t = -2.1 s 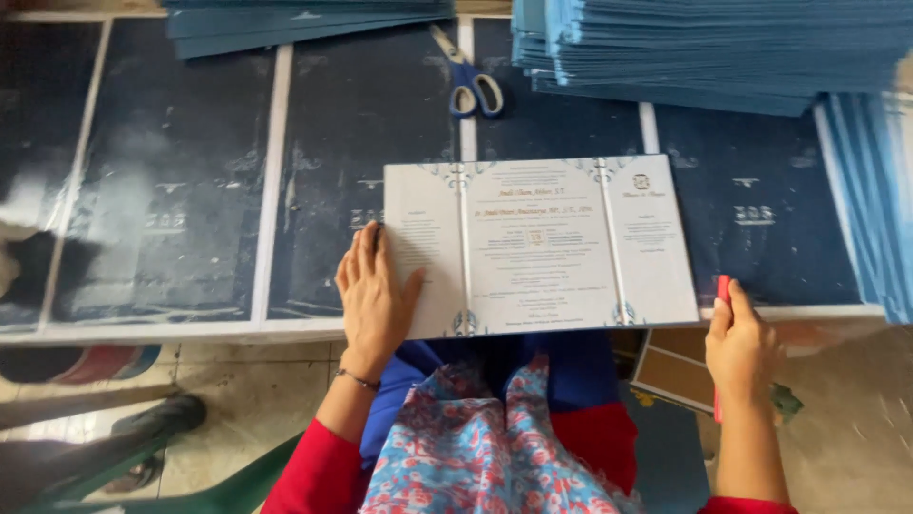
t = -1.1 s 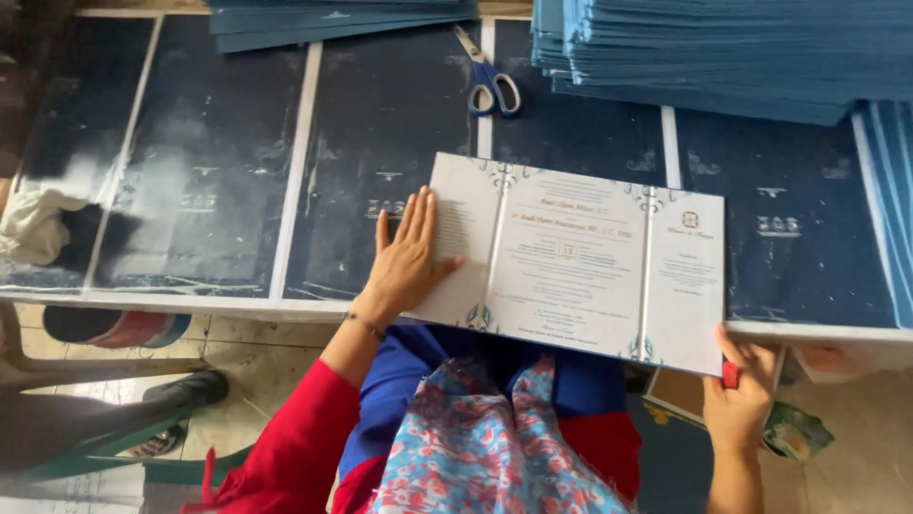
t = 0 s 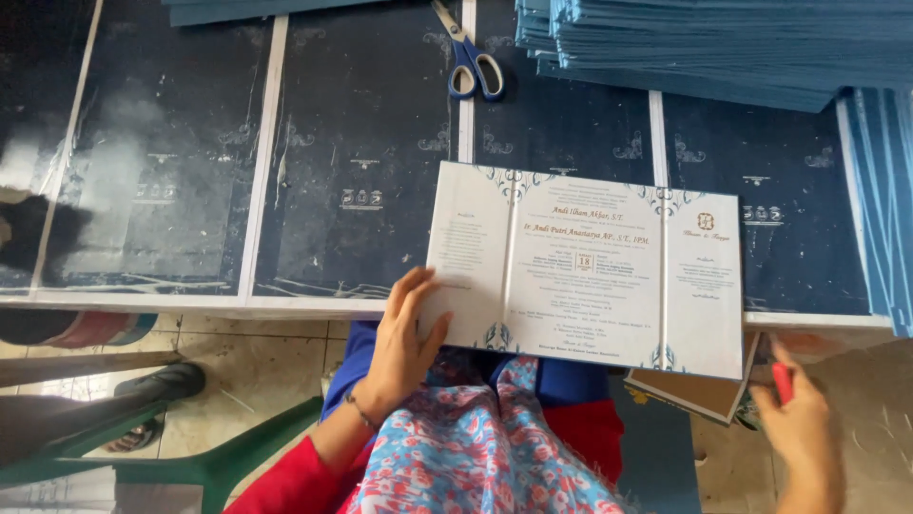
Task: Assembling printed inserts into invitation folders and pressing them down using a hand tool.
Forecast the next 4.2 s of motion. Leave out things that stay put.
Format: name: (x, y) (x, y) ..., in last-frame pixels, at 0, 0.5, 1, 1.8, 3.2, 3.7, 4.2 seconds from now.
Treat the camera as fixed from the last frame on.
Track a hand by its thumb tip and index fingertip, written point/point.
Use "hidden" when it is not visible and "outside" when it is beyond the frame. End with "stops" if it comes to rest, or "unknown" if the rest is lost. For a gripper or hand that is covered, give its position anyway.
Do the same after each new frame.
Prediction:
red hand tool: (783, 385) (537, 328) (490, 218) (783, 303) hidden outside hidden
blue folder with attached invitation: (585, 267) (584, 271) (579, 268) (565, 269) hidden outside outside
left hand: (443, 314)/(436, 283) (463, 329)/(466, 338) (461, 329)/(467, 335) (433, 330)/(452, 350) (455, 292)/(464, 275) (451, 287)/(462, 276) outside
right hand: (763, 380)/(783, 349) (493, 314)/(490, 305) (437, 213)/(440, 218) (762, 306)/(768, 293) unknown

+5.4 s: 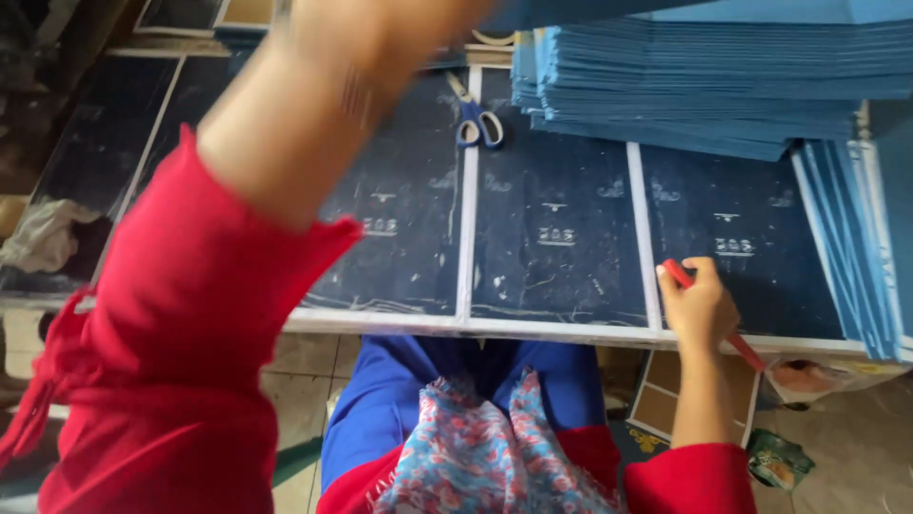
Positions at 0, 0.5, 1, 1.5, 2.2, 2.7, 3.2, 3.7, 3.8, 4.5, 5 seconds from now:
red hand tool: (713, 316) (695, 384) (727, 348) (653, 225) (672, 317) (683, 368) (630, 363) (530, 348) (525, 336) (524, 208) (563, 259)
blue folder with brown cardboard panels: (642, 11) (485, 293) (509, 258) stops
white printed insert sheet: hidden hidden hidden hidden hidden (239, 210) (239, 210) (239, 210) (239, 210) (239, 210) (209, 209)
left hand: (522, 14)/(514, 40) (430, 383)/(424, 375) (461, 333)/(451, 327) (496, 308)/(470, 231) (499, 309)/(472, 234) (497, 310)/(473, 235) (459, 344)/(449, 256) (453, 348)/(454, 275) (451, 348)/(452, 276) (458, 344)/(455, 266) (288, 242)/(276, 195)
right hand: (664, 273)/(686, 268) (686, 322)/(663, 325) (728, 303)/(714, 323) (600, 195)/(614, 200) (600, 287)/(621, 303) (605, 339)/(610, 336) (558, 324)/(582, 335) (461, 334)/(468, 326) (461, 323)/(471, 319) (466, 188)/(475, 190) (543, 264)/(568, 271)

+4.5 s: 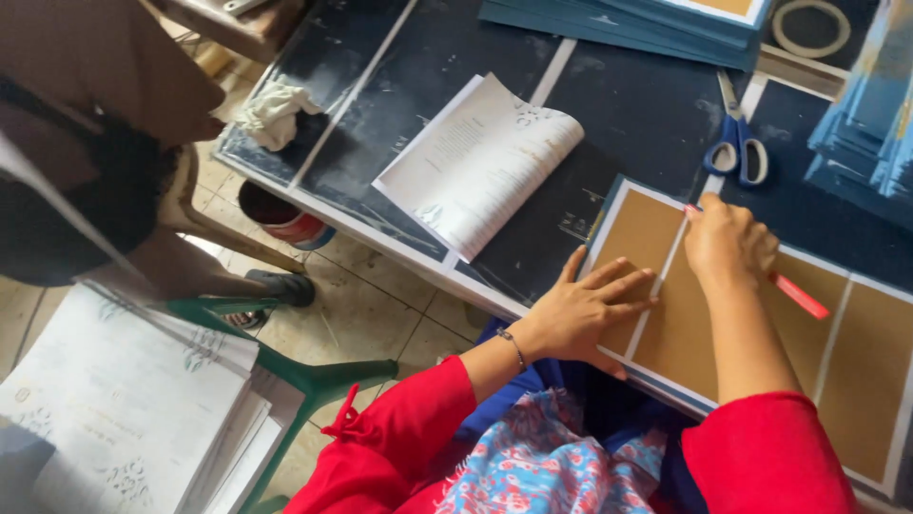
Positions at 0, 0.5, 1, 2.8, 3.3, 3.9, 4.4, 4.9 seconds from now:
red hand tool: (759, 264) (772, 337) (743, 400) hidden hidden outside outside outside
white printed insert sheet: (481, 167) (463, 156) (801, 266) (757, 306) (757, 328) (757, 313) (781, 329) (790, 327)
left hand: (624, 381)/(657, 300) (489, 201)/(500, 150) (607, 248)/(617, 178) (562, 299)/(554, 293) (571, 310)/(557, 305) (550, 297)/(548, 301) (556, 307)/(550, 306) (560, 311)/(554, 293)
right hand: (694, 213)/(701, 217) (744, 331)/(769, 352) (731, 349)/(730, 333) unknown

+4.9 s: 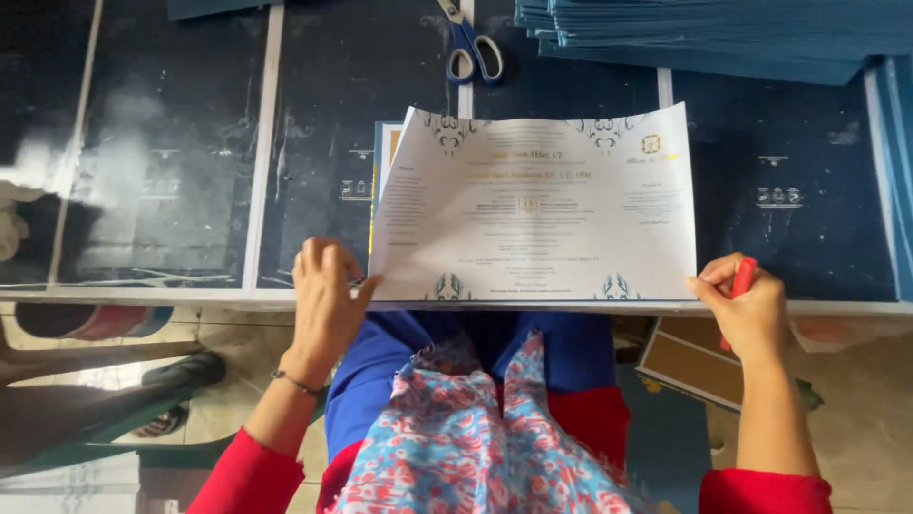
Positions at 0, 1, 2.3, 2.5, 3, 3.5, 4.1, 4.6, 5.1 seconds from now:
red hand tool: (738, 300) (724, 286) (790, 270) (711, 347) (613, 177) (610, 172) (617, 285) (618, 293) (603, 177)
left hand: (376, 282)/(352, 271) (685, 227)/(680, 143) (556, 294)/(539, 205) (591, 271)/(576, 177) (603, 266)/(588, 172) (603, 259)/(585, 171) (594, 244)/(616, 195) (579, 263)/(581, 189) (561, 286)/(550, 200)
right hand: (691, 282)/(707, 287) (678, 286)/(686, 257) (781, 254)/(811, 263) (714, 289)/(725, 262) (601, 159)/(600, 147) (599, 159)/(598, 148) (612, 289)/(613, 262) (612, 298)/(615, 274) (595, 133)/(596, 112)

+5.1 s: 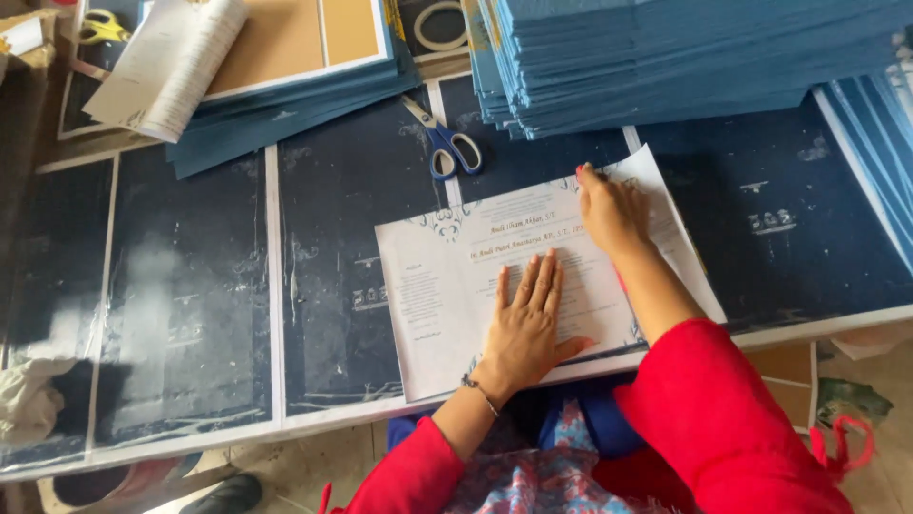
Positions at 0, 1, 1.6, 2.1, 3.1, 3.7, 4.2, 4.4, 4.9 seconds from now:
red hand tool: (603, 228) (558, 307) (642, 357) (510, 425) (497, 342) (512, 432) (475, 287) (543, 233) (689, 317)
white printed insert sheet: (542, 276) (542, 276) (540, 293) (520, 280) (514, 280) (529, 278) (541, 282) (536, 284) (529, 291)
left hand: (593, 348)/(561, 266) (503, 307)/(499, 275) (437, 313)/(434, 325) (407, 340)/(395, 350) (402, 342)/(392, 352) (404, 341)/(396, 350) (398, 350)/(393, 348) (388, 351)/(385, 353) (385, 353)/(385, 359)
right hand: (585, 191)/(581, 172) (561, 313)/(540, 287) (626, 313)/(621, 287) (489, 373)/(486, 349) (471, 293)/(469, 280) (489, 379)/(486, 352) (454, 247)/(446, 221) (524, 214)/(515, 197) (689, 323)/(674, 290)

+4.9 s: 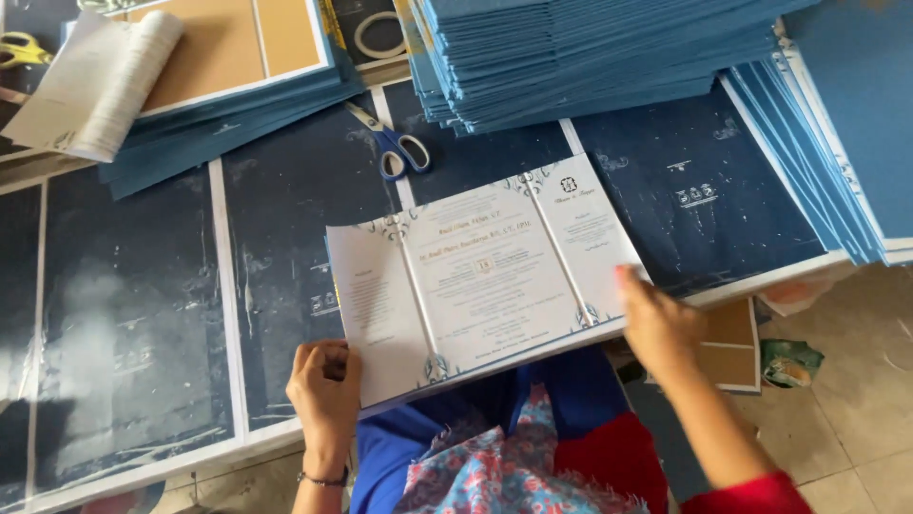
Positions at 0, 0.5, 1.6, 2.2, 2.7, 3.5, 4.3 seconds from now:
red hand tool: (635, 290) (634, 168) (648, 232) (629, 263) (593, 315) (509, 244) (447, 214)
white printed insert sheet: (485, 278) (491, 269) (482, 258) (479, 257) (475, 256) (461, 261) (447, 268)
left hand: (348, 354)/(349, 360) (348, 353)/(342, 344) (355, 344)/(345, 339) (352, 346)/(347, 340) (353, 344)/(346, 338) (350, 346)/(345, 342) (347, 346)/(339, 342)
right hand: (636, 295)/(619, 265) (590, 161)/(576, 154) (597, 233)/(582, 223) (583, 271)/(559, 261) (551, 332)/(528, 328) (464, 251)/(478, 253) (401, 221)/(391, 217)

